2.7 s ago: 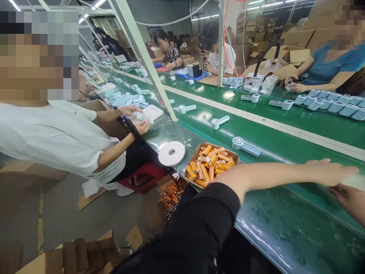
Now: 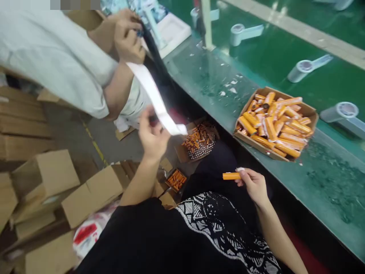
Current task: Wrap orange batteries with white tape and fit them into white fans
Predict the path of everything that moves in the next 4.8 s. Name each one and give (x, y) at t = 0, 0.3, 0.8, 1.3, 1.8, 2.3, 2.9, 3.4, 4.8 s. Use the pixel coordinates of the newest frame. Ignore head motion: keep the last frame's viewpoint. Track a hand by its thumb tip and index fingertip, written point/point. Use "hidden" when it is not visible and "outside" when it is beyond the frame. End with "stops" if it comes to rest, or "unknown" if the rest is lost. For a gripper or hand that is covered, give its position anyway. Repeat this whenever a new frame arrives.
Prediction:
white tape roll: (153, 95) (151, 106) (148, 123) (205, 126) (232, 138) (238, 140) (254, 160) (219, 103) (223, 103)
orange battery: (232, 176) (194, 170) (176, 166) (161, 161) (161, 161) (161, 161) (161, 161) hidden hidden
orange battery: hidden hidden hidden (277, 128) (302, 155) (296, 164) (343, 170) outside outside
white handheld fan: (344, 116) (344, 116) (344, 116) (344, 116) (344, 116) (344, 116) (344, 116) (344, 116) outside
right hand: (239, 170)/(235, 171) (189, 171)/(191, 171) (227, 166)/(226, 165) (263, 135)/(269, 131) (284, 158)/(288, 147) (277, 171)/(275, 160) (357, 172)/outside outside outside

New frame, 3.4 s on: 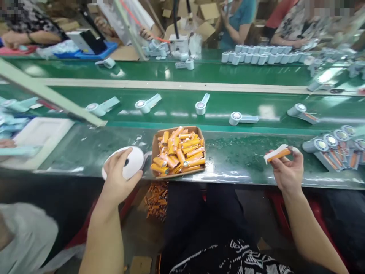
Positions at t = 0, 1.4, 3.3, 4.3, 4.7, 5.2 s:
white tape roll: (124, 164) (129, 160) (120, 156) (147, 169) (164, 181) (149, 171)
orange battery: (278, 155) (264, 122) (270, 117) stops
white handheld fan: (241, 119) (254, 123) (260, 120) stops
left hand: (140, 161)/(136, 143) (251, 119)/(250, 119) (137, 172)/(131, 160) (144, 188)/(146, 174) (155, 196)/(164, 188) (157, 187)/(149, 176)
right hand: (269, 158)/(287, 149) (262, 126)/(259, 122) (225, 155)/(219, 156) (200, 207)/(194, 209) (197, 195)/(196, 193) (209, 189)/(209, 186)

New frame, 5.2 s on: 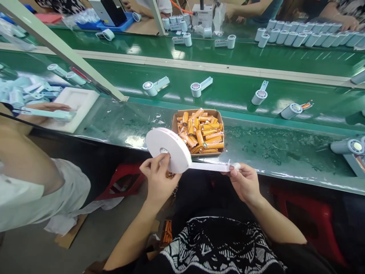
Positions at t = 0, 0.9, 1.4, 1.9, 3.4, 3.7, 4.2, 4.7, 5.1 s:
white tape roll: (168, 150) (181, 152) (194, 151) (204, 147) (248, 142) stops
orange battery: hidden (213, 139) (247, 144) (256, 152) (357, 160) (356, 159) (350, 120) (316, 110) (311, 111)
white handheld fan: (260, 94) (260, 94) (260, 94) (260, 94) (293, 96) (296, 101) (288, 111) (295, 112) (297, 114)
left hand: (176, 166)/(170, 154) (186, 168)/(185, 156) (193, 165)/(197, 156) (201, 161)/(209, 150) (299, 113)/(291, 100) (284, 111)/(288, 105) (279, 113)/(278, 114) (281, 114)/(283, 115) (294, 114)/(290, 111)
right hand: (230, 173)/(228, 171) (214, 143)/(209, 143) (239, 147)/(242, 142) (233, 159)/(234, 148) (335, 158)/(336, 155) (336, 158)/(338, 158) (330, 126)/(335, 121) (303, 115)/(302, 110) (301, 118)/(298, 112)

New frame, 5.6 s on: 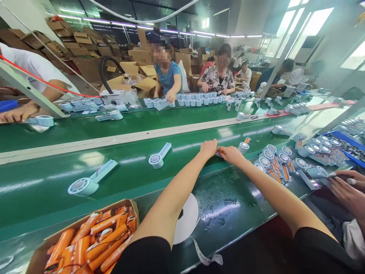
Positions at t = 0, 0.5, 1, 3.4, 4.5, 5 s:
white tape roll: (181, 215) (181, 215) (181, 215) hidden (135, 262) (171, 245)
orange battery: (218, 153) hidden hidden (250, 148) stops
orange battery: hidden hidden hidden (159, 221) (175, 249) (219, 237)
white handheld fan: (217, 153) (217, 152) (217, 147) (244, 145) stops
right hand: (220, 154)/(218, 152) (224, 154)/(220, 153) (222, 154)/(221, 155) (147, 235)/(152, 220) (174, 270)/(171, 238) (214, 250)/(217, 218)

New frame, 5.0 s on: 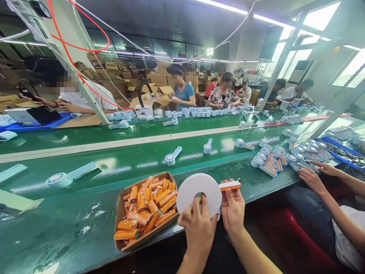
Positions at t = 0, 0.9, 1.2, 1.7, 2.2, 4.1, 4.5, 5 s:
white tape roll: (199, 197) (203, 190) (203, 190) (203, 190) (203, 190) outside (121, 257) (156, 233)
orange battery: (230, 186) (249, 168) (247, 165) (233, 141) (226, 146) (209, 158) stops
orange battery: hidden hidden hidden hidden hidden (169, 185) (169, 171) (183, 200)
white handheld fan: (208, 146) (208, 146) (218, 141) (221, 147) (222, 148) (207, 154) stops
left hand: (211, 210)/(203, 194) (210, 170)/(208, 171) (220, 147)/(213, 145) (213, 155)/(215, 155) (218, 149)/(218, 150) outside outside/(122, 265) (153, 264)/(159, 237)
right hand: (228, 188)/(228, 179) (245, 175)/(246, 167) (244, 176)/(245, 170) (230, 149)/(231, 143) (226, 152)/(223, 148) (164, 193)/(162, 189) (170, 174)/(167, 167) (192, 218)/(187, 226)

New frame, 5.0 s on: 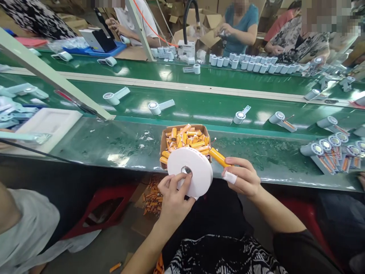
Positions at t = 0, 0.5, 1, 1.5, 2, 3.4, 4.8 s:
white tape roll: (189, 171) (188, 167) (200, 169) (226, 158) (223, 154) (223, 154) (147, 156)
orange battery: (220, 158) (218, 166) (236, 169) (303, 146) (297, 166) (255, 121) hidden
white handheld fan: (241, 115) (241, 115) (241, 115) (241, 115) (263, 112) (254, 116) hidden
left hand: (185, 189)/(192, 175) (182, 182)/(193, 170) (211, 182)/(209, 170) (227, 176)/(233, 162) (264, 125)/(260, 114) (249, 118)/(251, 114) (165, 170)/(151, 158)
right hand: (224, 176)/(221, 181) (217, 176)/(213, 159) (232, 172)/(235, 165) (303, 147)/(304, 142) (294, 166)/(304, 167) (253, 125)/(252, 125) (197, 166)/(192, 156)

